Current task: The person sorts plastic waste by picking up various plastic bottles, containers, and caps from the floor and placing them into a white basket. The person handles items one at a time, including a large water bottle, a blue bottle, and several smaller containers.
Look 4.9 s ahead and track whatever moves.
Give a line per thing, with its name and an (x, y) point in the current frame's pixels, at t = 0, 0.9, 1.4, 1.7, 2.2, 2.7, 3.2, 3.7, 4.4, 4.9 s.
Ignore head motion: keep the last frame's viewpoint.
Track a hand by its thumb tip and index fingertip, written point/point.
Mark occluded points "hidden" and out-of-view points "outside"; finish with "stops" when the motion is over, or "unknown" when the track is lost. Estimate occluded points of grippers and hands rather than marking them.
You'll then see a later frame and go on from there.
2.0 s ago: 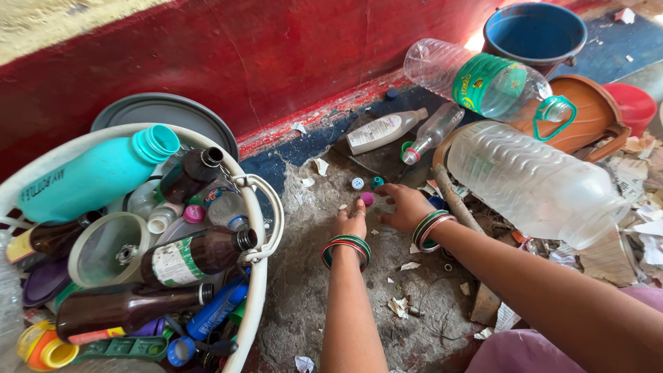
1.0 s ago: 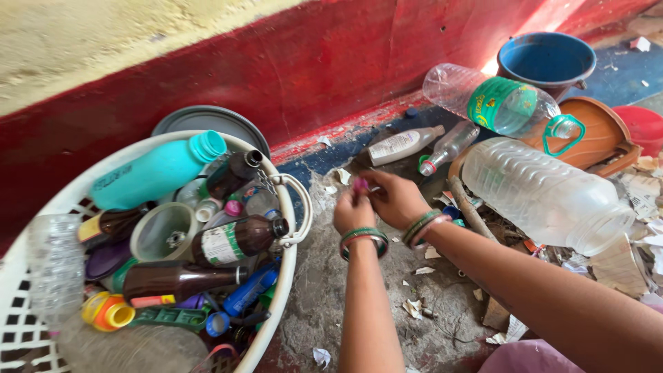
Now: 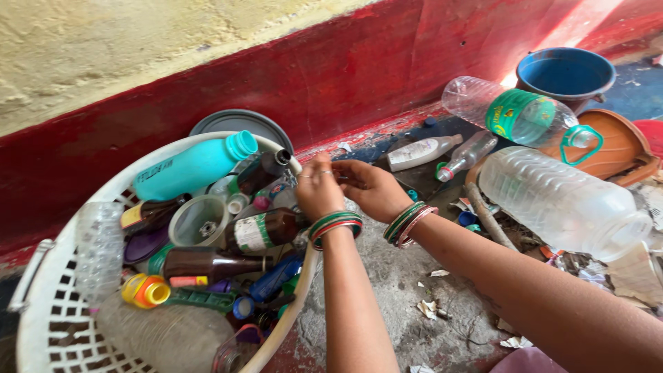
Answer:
teal bottle cap: (412, 195) (412, 195) (422, 228) (395, 197) (200, 201) (194, 234) stops
white bottle cap: (399, 192) (399, 192) (399, 192) (399, 192) (399, 192) (399, 192) (399, 192) (399, 192) (399, 192) (409, 204)
left hand: (322, 158)/(324, 156) (404, 223)/(394, 189) (402, 217)/(391, 212) (406, 190)/(395, 190) (206, 198)/(220, 180) (339, 157)/(339, 156) (401, 219)/(386, 206) (388, 240)/(377, 215) (394, 227)/(385, 214) (375, 250)/(373, 235)
right hand: (342, 188)/(335, 166) (430, 226)/(411, 182) (430, 232)/(417, 220) (406, 197)/(403, 182) (346, 197)/(341, 157) (360, 192)/(353, 164) (418, 206)/(416, 190) (416, 229)/(396, 186) (413, 225)/(410, 218) (428, 238)/(411, 202)

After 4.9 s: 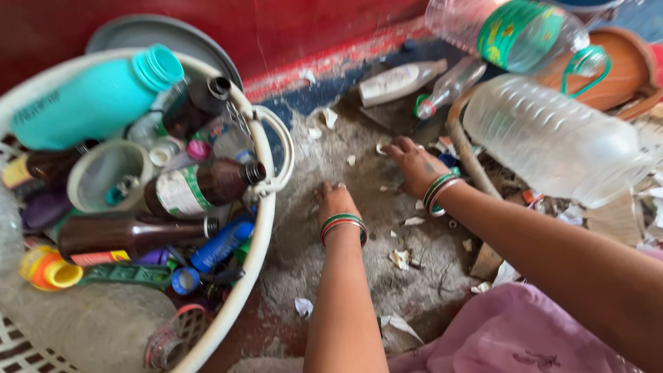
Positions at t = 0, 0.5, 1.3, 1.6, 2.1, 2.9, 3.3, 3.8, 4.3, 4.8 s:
white bottle cap: (381, 149) (383, 151) (244, 162) (159, 168) (180, 165) (208, 161) stops
small clear bottle with red neck ring: (453, 85) (453, 85) (453, 85) (453, 85) (453, 85) (453, 85) (455, 86) (412, 97) (239, 31) (25, 223)
left hand: (343, 203)/(340, 186) (337, 194)/(338, 185) (296, 94)/(325, 100) (144, 137)/(166, 115) (171, 90)/(156, 90) (375, 152)/(361, 148) (384, 144)/(373, 141) (386, 101)/(395, 121) (297, 63)/(311, 72) (139, 111)/(173, 97)
right hand: (402, 188)/(383, 147) (402, 189)/(374, 156) (333, 126)/(314, 99) (253, 159)/(225, 149) (301, 146)/(279, 152) (404, 135)/(420, 114) (409, 127)/(417, 100) (384, 140)/(393, 110) (343, 148)/(335, 117) (341, 155)/(335, 136)

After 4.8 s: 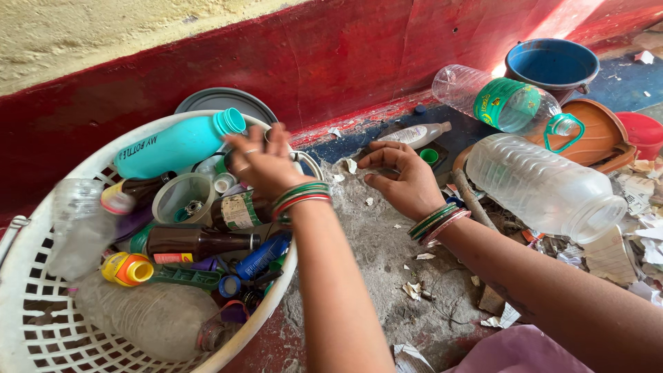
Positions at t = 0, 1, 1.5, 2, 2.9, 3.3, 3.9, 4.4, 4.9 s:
green cap: (429, 156) (429, 156) (425, 172) (394, 162) (199, 186) (199, 194) stops
white shampoo bottle: (412, 136) (412, 136) (412, 136) (412, 136) (412, 136) (412, 136) (416, 159) (420, 169) (410, 150)
dark flat square tile: (410, 163) (410, 163) (411, 171) (409, 183) stops
left hand: (227, 141)/(245, 135) (397, 191)/(382, 189) (392, 184)/(380, 184) (388, 160)/(383, 167) (211, 169)/(240, 145) (366, 139)/(369, 143) (394, 179)/(384, 185) (393, 180)/(391, 185) (399, 171)/(400, 179)
right hand: (365, 180)/(361, 165) (427, 187)/(426, 159) (426, 203)/(417, 188) (394, 175)/(394, 163) (351, 176)/(345, 158) (393, 165)/(386, 153) (439, 181)/(444, 145) (440, 178)/(444, 150) (427, 163)/(439, 168)

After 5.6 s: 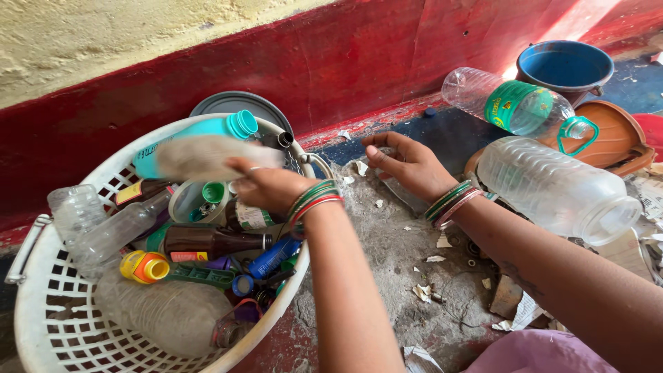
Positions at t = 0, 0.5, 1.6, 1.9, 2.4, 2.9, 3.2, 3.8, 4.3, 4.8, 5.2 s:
white shampoo bottle: (210, 159) (161, 214) stops
large translucent ribbed jar: (555, 190) (555, 190) (546, 187) (483, 144) (389, 103) (286, 107) (156, 162) (123, 176) stops
large water bottle with green label: (510, 105) (510, 105) (510, 105) (510, 105) (510, 105) (510, 105) (510, 105) (510, 105) (510, 105) (493, 123) (490, 124)
left hand: (222, 162)/(242, 158) (370, 132)/(370, 135) (449, 170)/(445, 177) (480, 168)/(466, 173) (397, 109)/(394, 112) (253, 120)/(286, 101) (135, 185)/(166, 141) (267, 136)/(293, 130) (390, 145)/(393, 152) (425, 161)/(424, 171) (424, 162)/(424, 172)
right hand: (370, 152)/(363, 143) (384, 159)/(382, 148) (519, 194)/(555, 143) (472, 143)/(506, 102) (460, 81)/(447, 84) (399, 132)/(386, 133) (401, 138)/(388, 140) (401, 145)/(388, 149) (424, 152)/(420, 154) (510, 164)/(547, 175) (523, 161)/(526, 169)

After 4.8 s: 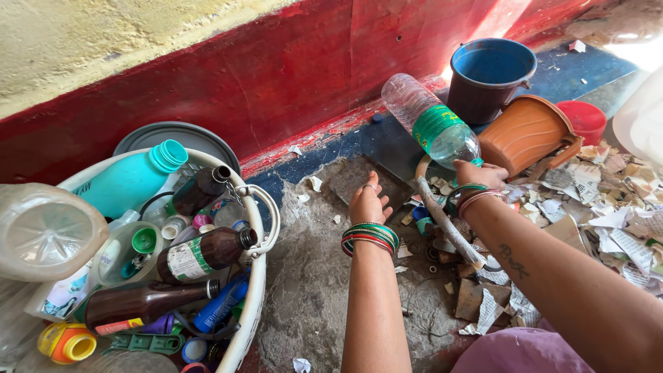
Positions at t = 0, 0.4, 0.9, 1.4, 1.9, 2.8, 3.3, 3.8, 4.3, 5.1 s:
large water bottle with green label: (433, 124) (432, 124) (404, 118) (323, 111) (88, 168) (73, 361) (80, 324) outside stops
left hand: (373, 172)/(374, 180) (372, 173)/(374, 181) (372, 169)/(374, 178) (381, 144)/(349, 150) (229, 157)/(211, 183) (176, 229)/(220, 223) (173, 248)/(220, 201) (125, 321)/(162, 257) (224, 196)/(242, 190) (407, 164)/(418, 168)
right hand: (455, 163)/(489, 170) (466, 158)/(471, 164) (443, 145)/(432, 160) (406, 181)/(390, 168) (360, 181)/(338, 173) (359, 185)/(347, 180) (385, 171)/(376, 167) (367, 181)/(359, 180) (404, 156)/(398, 149) (521, 138)/(575, 110)

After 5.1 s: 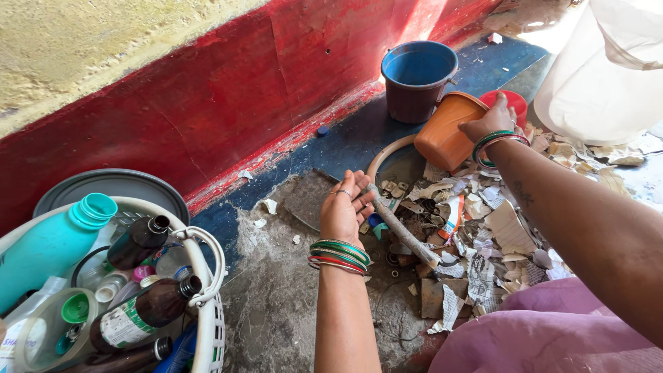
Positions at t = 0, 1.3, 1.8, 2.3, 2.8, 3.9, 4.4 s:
orange plastic mug: (452, 131) (186, 189) (44, 263) (75, 248) stops
dark blue bottle cap: (322, 131) (322, 131) (322, 131) (322, 131) (322, 131) (307, 121) hidden
dark flat square tile: (313, 200) (313, 200) (313, 200) (313, 200) (313, 200) (330, 186) hidden
left hand: (348, 172)/(362, 174) (100, 248)/(145, 196) (69, 266)/outside (249, 190)/(230, 174) (312, 227)/(292, 214) (338, 200)/(327, 191) (334, 210)/(317, 191)
right hand: (458, 127)/(501, 94) (268, 226)/(235, 196) (269, 227)/(251, 211) (308, 190)/(297, 177) (345, 235)/(335, 212) (341, 155)/(309, 122) (343, 163)/(327, 156)

